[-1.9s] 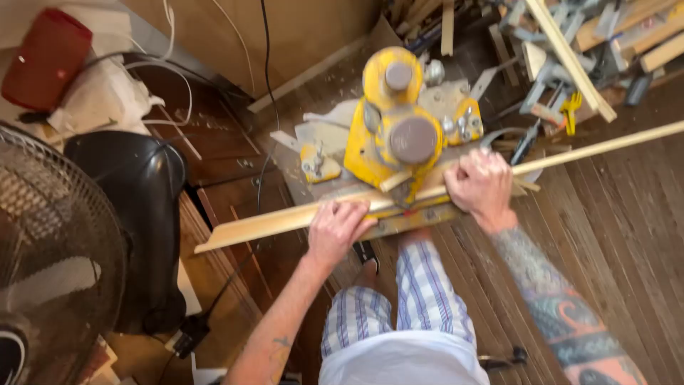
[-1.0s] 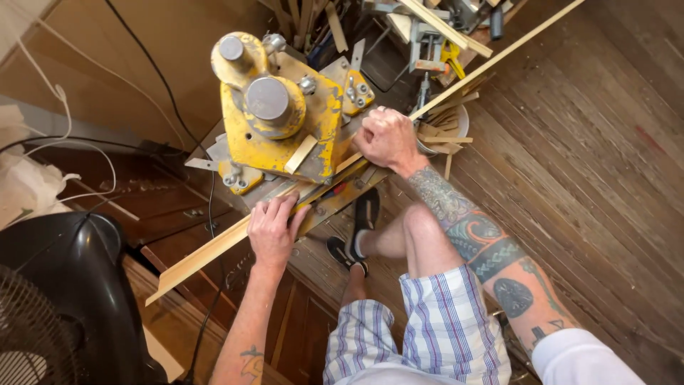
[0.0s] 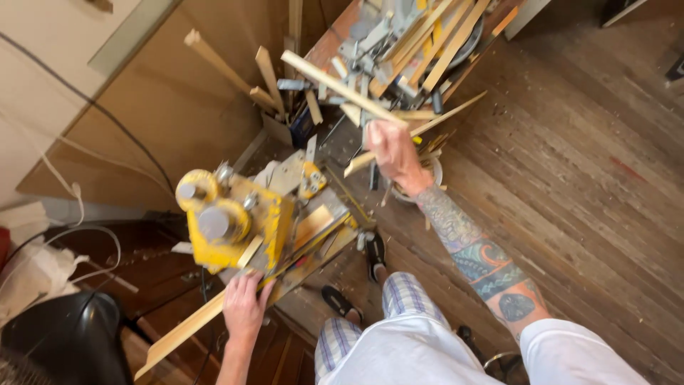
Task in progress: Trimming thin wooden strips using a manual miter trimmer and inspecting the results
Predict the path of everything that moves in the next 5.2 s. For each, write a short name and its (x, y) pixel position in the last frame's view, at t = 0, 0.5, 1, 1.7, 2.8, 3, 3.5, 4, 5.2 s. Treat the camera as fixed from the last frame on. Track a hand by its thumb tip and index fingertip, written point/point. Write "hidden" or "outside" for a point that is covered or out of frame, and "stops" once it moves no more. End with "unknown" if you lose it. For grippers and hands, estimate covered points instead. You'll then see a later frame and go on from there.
long thin wooden strip: (422, 129) (408, 66) (406, 78) (398, 64) (470, 93) (475, 122) stops
thin mitered wooden strip: (205, 320) (217, 305) (221, 301) (218, 306) (216, 308) (215, 309) (205, 313) (199, 324) outside
short wooden block: (250, 252) (250, 252) (250, 252) (250, 252) (250, 252) (250, 252) (250, 252) (250, 252) (250, 309)
left hand: (275, 281)/(261, 276) (276, 280)/(264, 283) (278, 281)/(262, 268) (275, 284)/(264, 280) (276, 287)/(263, 277) (277, 283)/(265, 282) (255, 282)/(256, 276) (246, 294)/(250, 287) (238, 345)/(240, 334)
right hand: (372, 127)/(372, 151) (353, 11)/(356, 18) (330, 30)/(334, 20) (346, 40)/(341, 18) (361, 35)/(354, 4) (374, 26)/outside (321, 219)/(316, 217) (317, 237)/(312, 237) (250, 313)/(239, 318)

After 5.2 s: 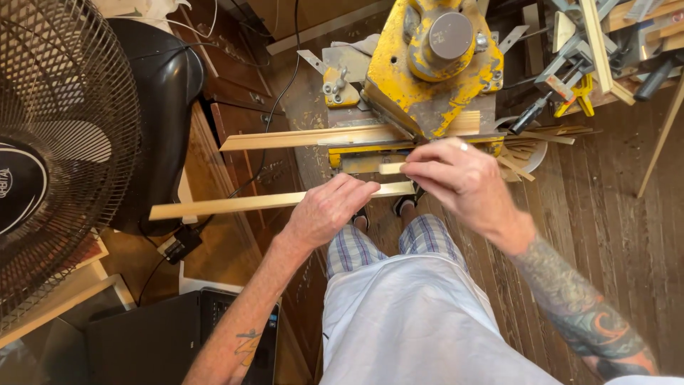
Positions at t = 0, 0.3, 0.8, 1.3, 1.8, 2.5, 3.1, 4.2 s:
thin mitered wooden strip: (282, 200) (285, 200) (281, 183) (284, 178) (286, 183) (274, 127) (281, 122) (295, 121)
short wooden block: (397, 168) (387, 186) (393, 191) (396, 188) (386, 181) (365, 118) hidden hidden
left hand: (367, 193)/(376, 185) (370, 196)/(383, 174) (371, 193)/(385, 182) (369, 193)/(382, 186) (362, 190)/(377, 181) (348, 122)/(352, 113) (352, 120)/(358, 116) (363, 112)/(368, 114)
right hand: (416, 172)/(404, 170) (401, 190)/(394, 187) (404, 195)/(395, 185) (397, 201)/(395, 186) (392, 188)/(386, 178) (508, 92)/(499, 96) (510, 102)/(509, 117) (510, 95)/(499, 119)

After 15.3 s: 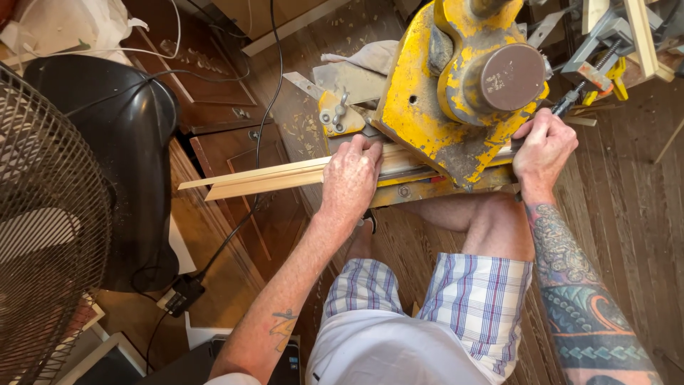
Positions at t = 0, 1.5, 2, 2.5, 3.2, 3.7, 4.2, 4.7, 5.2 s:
left hand: (381, 155)/(374, 154) (368, 163)/(375, 147) (367, 164)/(374, 146) (375, 159)/(374, 148) (373, 159)/(372, 152) (371, 160)/(372, 158) (366, 158)/(368, 161) (378, 158)/(373, 156) (380, 160)/(371, 159)

